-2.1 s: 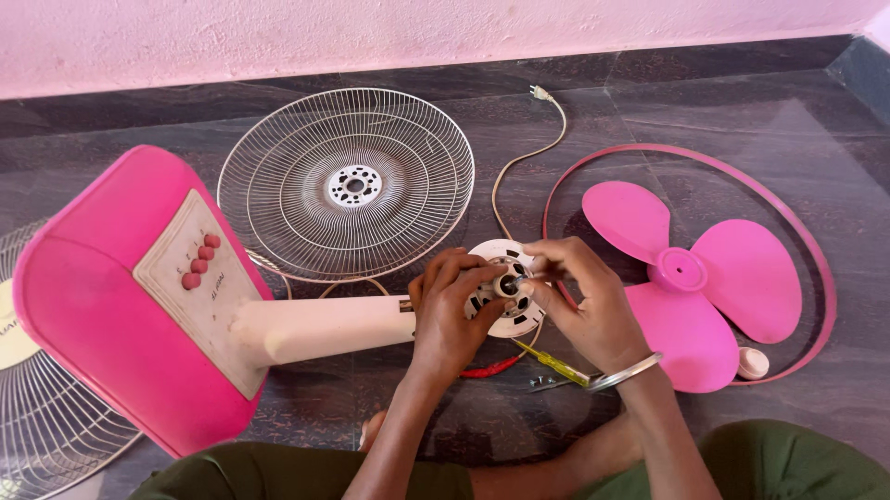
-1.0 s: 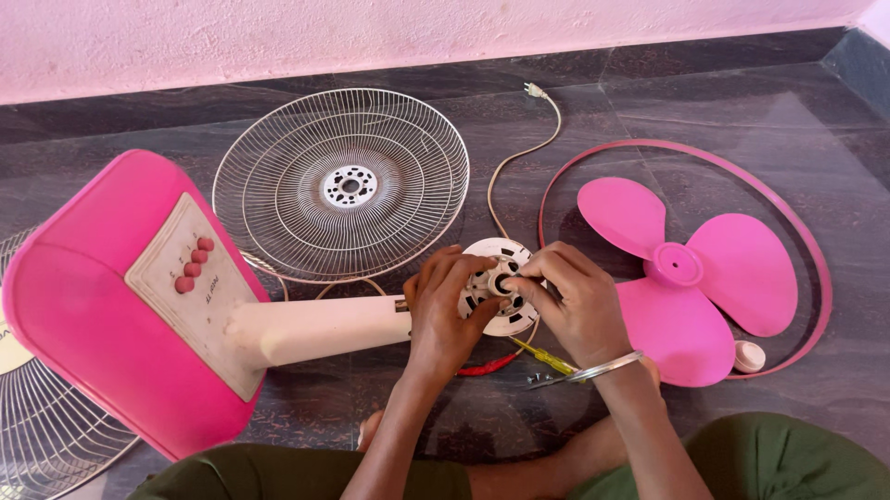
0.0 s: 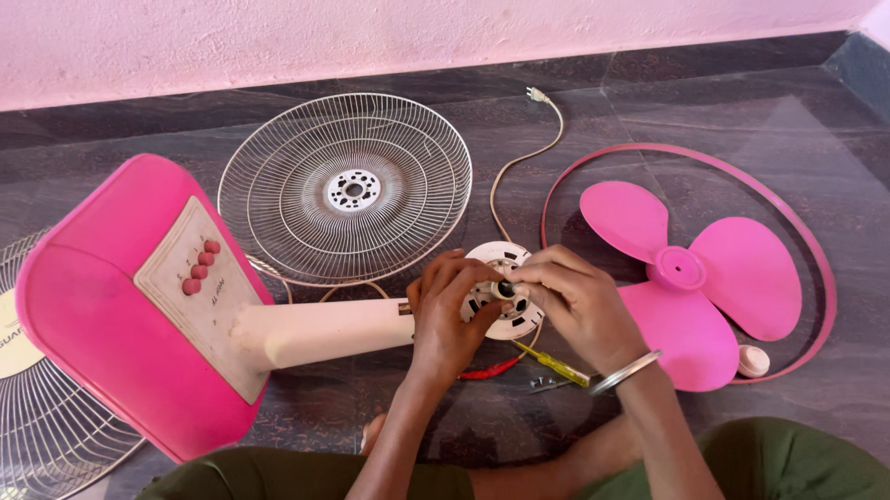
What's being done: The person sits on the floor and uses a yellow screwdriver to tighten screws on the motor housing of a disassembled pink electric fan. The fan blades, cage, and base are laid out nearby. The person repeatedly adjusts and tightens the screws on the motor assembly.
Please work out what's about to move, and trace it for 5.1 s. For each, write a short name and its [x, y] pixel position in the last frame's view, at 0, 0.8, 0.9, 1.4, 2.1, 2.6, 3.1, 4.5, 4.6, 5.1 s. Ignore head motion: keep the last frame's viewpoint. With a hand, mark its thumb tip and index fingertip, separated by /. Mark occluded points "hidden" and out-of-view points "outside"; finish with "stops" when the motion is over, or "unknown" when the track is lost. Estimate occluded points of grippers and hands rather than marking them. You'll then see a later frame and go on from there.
right hand: [520, 291]/[511, 274] [511, 289]/[521, 279] [506, 294]/[523, 283] [513, 289]/[525, 277] [507, 299]/[519, 281] [509, 296]/[532, 287] [499, 294]/[514, 282] [499, 287]/[521, 282] [493, 289]/[519, 279] [513, 295]/[525, 287]

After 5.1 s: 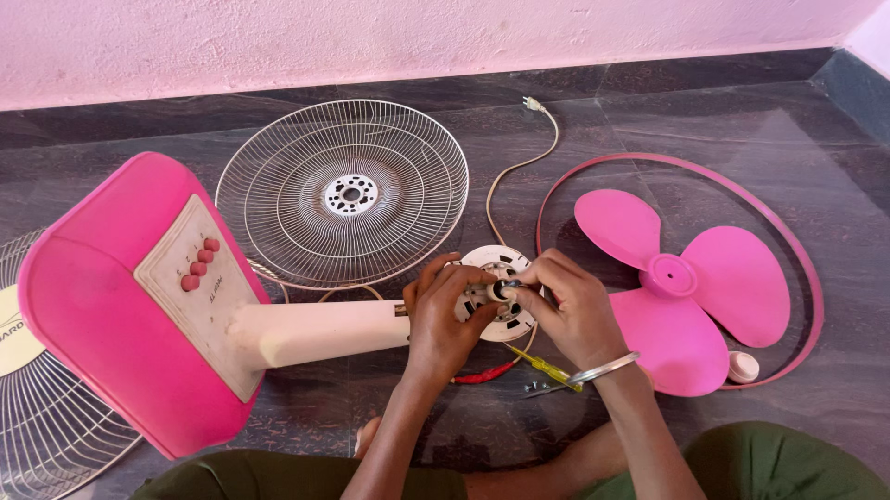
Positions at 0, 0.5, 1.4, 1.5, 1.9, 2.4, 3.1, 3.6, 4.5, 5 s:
right hand: [510, 297]/[522, 288] [513, 294]/[513, 277] [513, 295]/[516, 280] [509, 291]/[522, 282] [517, 294]/[504, 274] [508, 290]/[523, 280] [503, 286]/[526, 282] [509, 289]/[512, 278] stops

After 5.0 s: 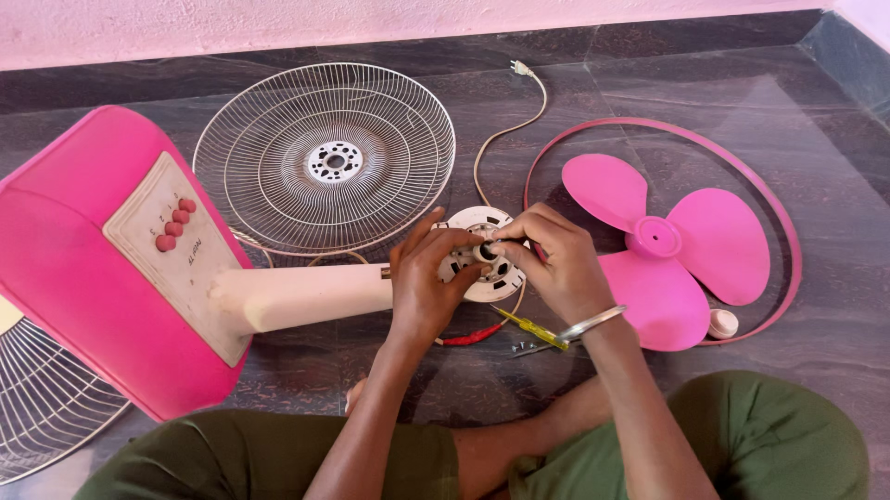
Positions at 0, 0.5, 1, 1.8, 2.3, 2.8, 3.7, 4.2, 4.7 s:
small metal screw: hidden hidden hidden hidden hidden [514, 253] [501, 257] [499, 258] [501, 233]
left hand: [490, 270]/[480, 243] [490, 270]/[479, 241] [487, 272]/[475, 244] [486, 274]/[474, 245] [484, 277]/[475, 248] [482, 278]/[474, 248] [481, 277]/[471, 247] [482, 276]/[472, 248] [474, 278]/[455, 232]
right hand: [495, 252]/[500, 238] [498, 260]/[494, 238] [570, 235]/[567, 230] [529, 331]/[527, 334] [527, 334]/[526, 335] [518, 267]/[519, 253] [511, 264]/[511, 255] [510, 264]/[510, 258] [512, 240]/[509, 231]

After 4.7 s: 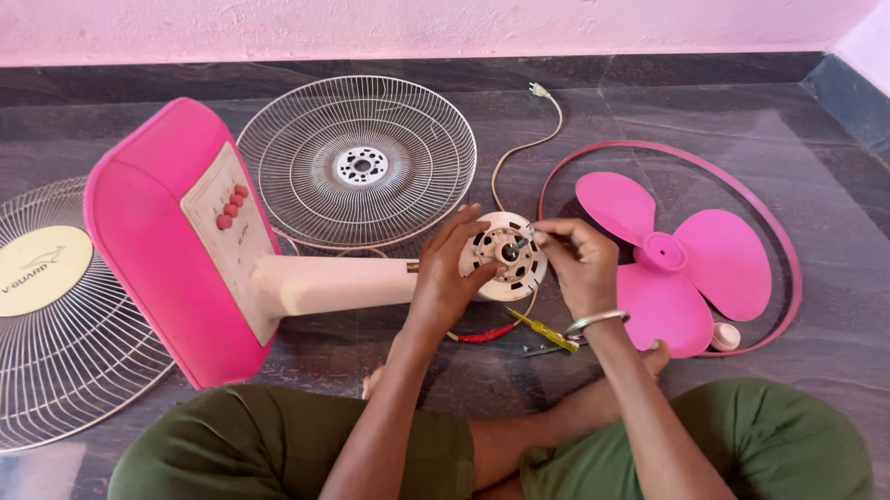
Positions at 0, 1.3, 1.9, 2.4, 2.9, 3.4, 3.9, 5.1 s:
yellow screwdriver: [547, 332] [547, 332] [547, 332] [547, 332] [547, 332] [547, 332] [525, 320] [576, 150]
small metal screw: [528, 229] [503, 227] stops
right hand: [538, 237]/[535, 228] [515, 234]/[511, 221] [513, 236]/[511, 221] [522, 246]/[508, 227] [526, 249]/[508, 226] [561, 291]/[560, 281] [531, 344]/[524, 308] [579, 177]/[565, 175]

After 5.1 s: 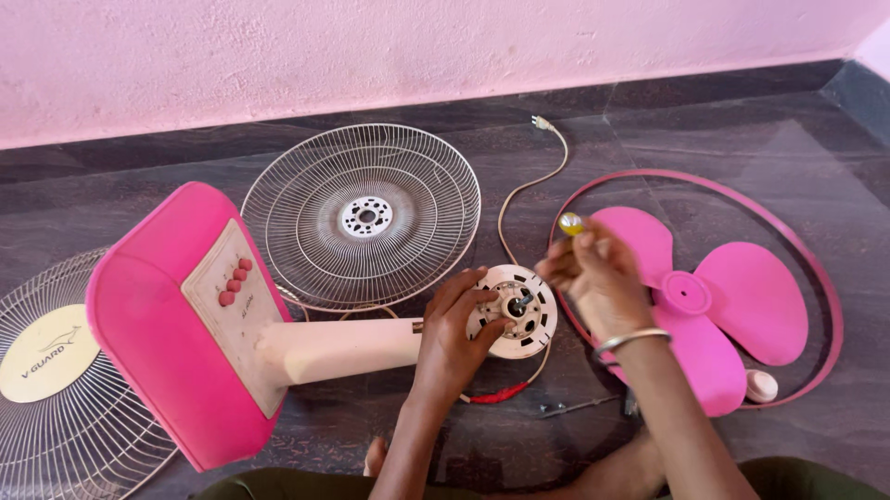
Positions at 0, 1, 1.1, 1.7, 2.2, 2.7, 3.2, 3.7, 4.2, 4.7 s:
yellow screwdriver: [570, 231] [577, 230] [569, 241] [567, 254] [568, 252] [562, 257] [551, 257] [533, 255] stops
left hand: [508, 324]/[491, 298] [507, 331]/[497, 276] [506, 330]/[497, 274] [507, 326]/[498, 272] [512, 326]/[504, 267] [510, 324]/[506, 274] [511, 322]/[507, 276] [511, 320]/[508, 278] [513, 321]/[507, 278] [507, 319]/[474, 237]
right hand: [581, 237]/[567, 232] [589, 225]/[535, 251] [584, 230]/[529, 255] [541, 252]/[547, 241] [543, 258]/[554, 248] [538, 261]/[550, 250] [525, 267]/[537, 250] [514, 268]/[515, 257] [511, 270]/[541, 197] [536, 250]/[552, 213]

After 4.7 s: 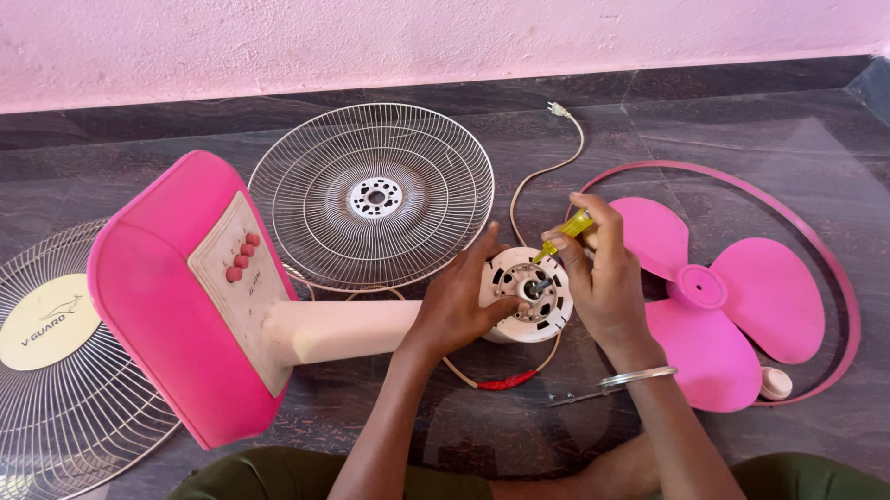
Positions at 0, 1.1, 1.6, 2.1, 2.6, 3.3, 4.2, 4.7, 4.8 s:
yellow screwdriver: [563, 233] [554, 237] [551, 235] [551, 236] [549, 239] stops
left hand: [522, 307]/[492, 222] [523, 309]/[486, 217] [525, 309]/[484, 219] [525, 309]/[484, 219] [527, 310]/[482, 219] [520, 308]/[485, 222] [518, 304]/[475, 227] stops
right hand: [558, 235]/[577, 198] [545, 245]/[560, 202] [559, 235]/[568, 186] [562, 232]/[566, 197] [567, 227]/[564, 205] [570, 237]/[569, 205] [568, 235]/[563, 201] [565, 236]/[564, 203] [561, 236]/[562, 209]

